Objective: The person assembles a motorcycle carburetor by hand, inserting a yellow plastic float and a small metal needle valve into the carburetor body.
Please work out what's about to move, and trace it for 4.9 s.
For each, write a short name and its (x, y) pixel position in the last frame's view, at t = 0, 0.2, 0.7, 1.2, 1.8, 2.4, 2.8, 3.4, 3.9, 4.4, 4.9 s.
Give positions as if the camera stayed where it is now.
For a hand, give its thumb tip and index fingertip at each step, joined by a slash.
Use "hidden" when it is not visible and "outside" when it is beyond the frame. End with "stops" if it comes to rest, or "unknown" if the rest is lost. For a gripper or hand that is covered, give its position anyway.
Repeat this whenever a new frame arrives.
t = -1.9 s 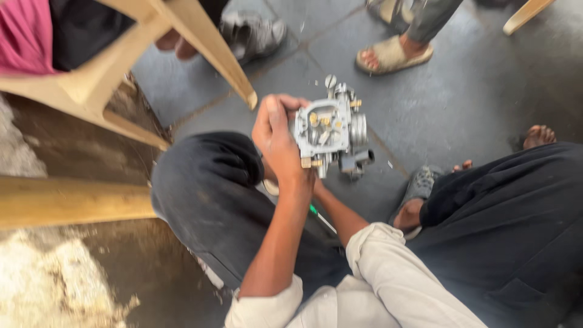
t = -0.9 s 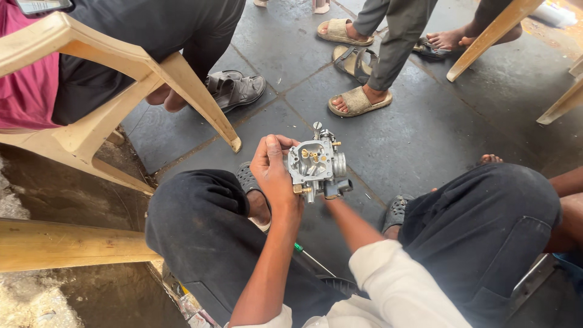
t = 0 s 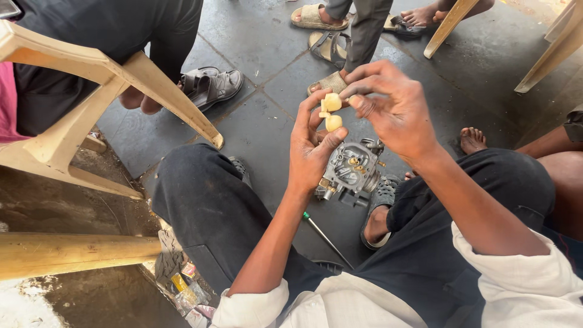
silver metal carburetor body: (352, 170) (354, 173) (348, 163) (344, 164) (340, 164) (342, 163) (337, 163) (337, 165) (336, 164) (336, 164) (332, 162)
yellow plastic twin float: (332, 111) (335, 115) (338, 116) (335, 116) (333, 117) (336, 114) (332, 113) (329, 113) (330, 113) (329, 112) (342, 105)
left hand: (348, 130)/(328, 92) (351, 134)/(331, 94) (353, 132)/(327, 94) (348, 132)/(323, 97) (343, 132)/(323, 98) (349, 130)/(321, 96) (344, 127)/(317, 94) (340, 128)/(316, 96) (343, 128)/(318, 95) (340, 128)/(316, 97) (335, 130)/(313, 90)
right hand: (350, 100)/(344, 93) (347, 115)/(345, 103) (353, 110)/(353, 101) (348, 110)/(350, 103) (351, 109)/(357, 101) (356, 104)/(353, 96) (353, 105)/(346, 99) (346, 105)/(342, 100) (346, 109)/(340, 103) (346, 105)/(335, 98) (358, 98)/(348, 87)

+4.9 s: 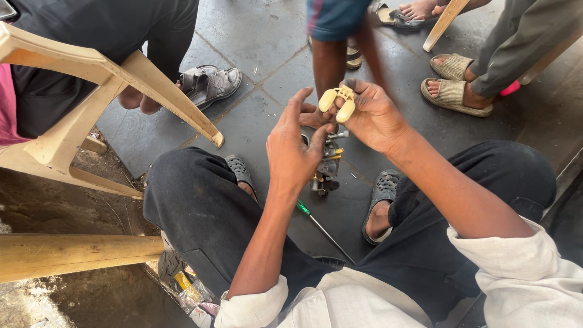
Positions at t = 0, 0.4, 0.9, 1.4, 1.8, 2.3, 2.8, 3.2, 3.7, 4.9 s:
silver metal carburetor body: (328, 160) (326, 159) (329, 161) (328, 162) (328, 161) (328, 159) (328, 159) (326, 156) (323, 145) (324, 142)
yellow plastic twin float: (338, 103) (343, 116) (348, 117) (344, 114) (343, 112) (340, 110) (337, 109) (338, 106) (328, 120) (322, 131)
left hand: (330, 128)/(308, 88) (324, 122)/(321, 94) (330, 128)/(333, 99) (330, 126)/(331, 98) (328, 125)/(326, 102) (327, 125)/(323, 101) (325, 123)/(321, 100) (315, 118)/(308, 99) (293, 109)/(297, 111) (292, 108)/(296, 109)
right hand: (354, 96)/(344, 84) (350, 101)/(338, 97) (349, 104)/(332, 106) (340, 112)/(330, 109) (338, 110)/(332, 112) (340, 106)/(332, 100) (344, 136)/(336, 89) (345, 131)/(340, 84) (335, 148)/(331, 101) (329, 156)/(324, 117)

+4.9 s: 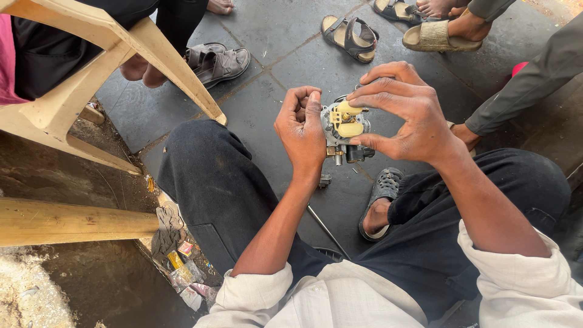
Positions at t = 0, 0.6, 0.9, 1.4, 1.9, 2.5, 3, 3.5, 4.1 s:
silver metal carburetor body: (345, 131) (345, 130) (345, 129) (347, 130) (345, 131) (350, 124) (371, 115) (364, 113) (361, 108)
yellow plastic twin float: (348, 118) (348, 122) (349, 120) (350, 121) (348, 121) (346, 120) (369, 112) (359, 110) (355, 105)
left hand: (316, 93)/(319, 94) (318, 94)/(321, 95) (316, 94)/(318, 95) (315, 94)/(318, 94) (315, 94)/(318, 94) (314, 92)/(324, 90) (350, 103)/(358, 89) (344, 112)/(350, 97) (336, 108)/(345, 93)
right hand: (351, 145)/(351, 104) (354, 145)/(353, 113) (353, 145)/(352, 115) (356, 147)/(355, 113) (352, 149)/(347, 110) (346, 161)/(348, 68) (383, 149)/(365, 75) (385, 132)/(369, 57) (349, 137)/(355, 124)

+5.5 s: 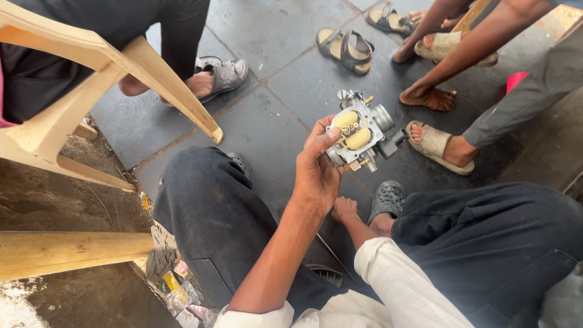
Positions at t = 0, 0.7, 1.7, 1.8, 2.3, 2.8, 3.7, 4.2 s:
silver metal carburetor body: (358, 133) (360, 130) (364, 132) (363, 131) (363, 130) (363, 132) (356, 149) (365, 156)
yellow plastic twin float: (352, 130) (353, 126) (360, 131) (359, 129) (359, 129) (361, 130) (367, 151) hidden
left hand: (333, 131)/(342, 118) (332, 128)/(343, 117) (344, 135)/(347, 120) (344, 135)/(345, 120) (344, 135)/(345, 119) (347, 138)/(346, 120) (360, 145)/(354, 128) (354, 137)/(361, 129)
right hand: (336, 210)/(337, 206) (422, 36)/(423, 27) (368, 159)/(374, 155) (368, 161)/(374, 155) (364, 162)/(371, 159) (359, 166)/(376, 147) (363, 174)/(353, 134) (369, 161)/(358, 134)

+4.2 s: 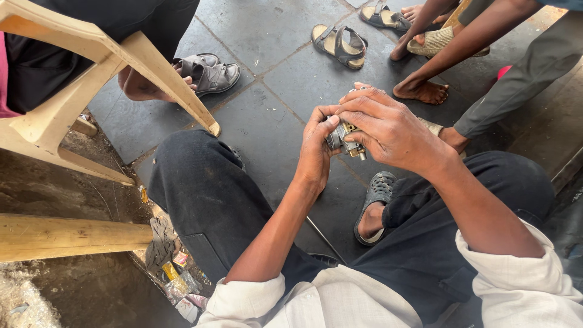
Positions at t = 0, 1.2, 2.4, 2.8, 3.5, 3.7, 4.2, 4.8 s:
silver metal carburetor body: (344, 135) (349, 118) stops
left hand: (334, 118)/(341, 112) (328, 122)/(328, 103) (331, 129)/(329, 95) (329, 128)/(327, 101) (328, 127)/(325, 102) (328, 126)/(325, 103) (328, 127)/(325, 103) (328, 128)/(326, 98)
right hand: (347, 138)/(335, 113) (364, 123)/(350, 81) (375, 118)/(350, 83) (370, 126)/(350, 84) (367, 119)/(346, 84) (363, 124)/(349, 86) (365, 124)/(351, 87) (372, 109)/(348, 84)

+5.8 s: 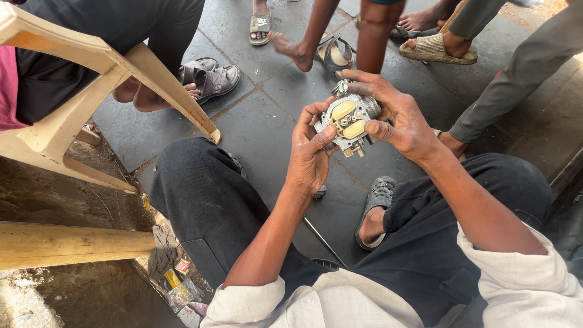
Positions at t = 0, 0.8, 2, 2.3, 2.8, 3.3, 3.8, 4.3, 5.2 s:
silver metal carburetor body: (350, 120) (348, 120) (348, 119) (348, 120) (348, 121) (346, 123) (345, 125) (356, 135) (337, 118)
yellow plastic twin float: (348, 119) (347, 119) (346, 119) (346, 119) (345, 119) (343, 122) (343, 124) (340, 122) (335, 119)
left hand: (332, 127)/(326, 106) (330, 124)/(325, 108) (330, 125)/(324, 109) (330, 126)/(323, 108) (329, 127)/(323, 108) (328, 130)/(323, 110) (330, 130)/(323, 110) (315, 126)/(313, 102) (323, 128)/(313, 108)
right hand: (373, 129)/(347, 89) (367, 121)/(346, 90) (364, 115)/(344, 90) (366, 114)/(344, 91) (363, 117)/(344, 90) (358, 132)/(343, 95) (357, 130)/(341, 94) (386, 106)/(353, 77) (355, 128)/(346, 86)

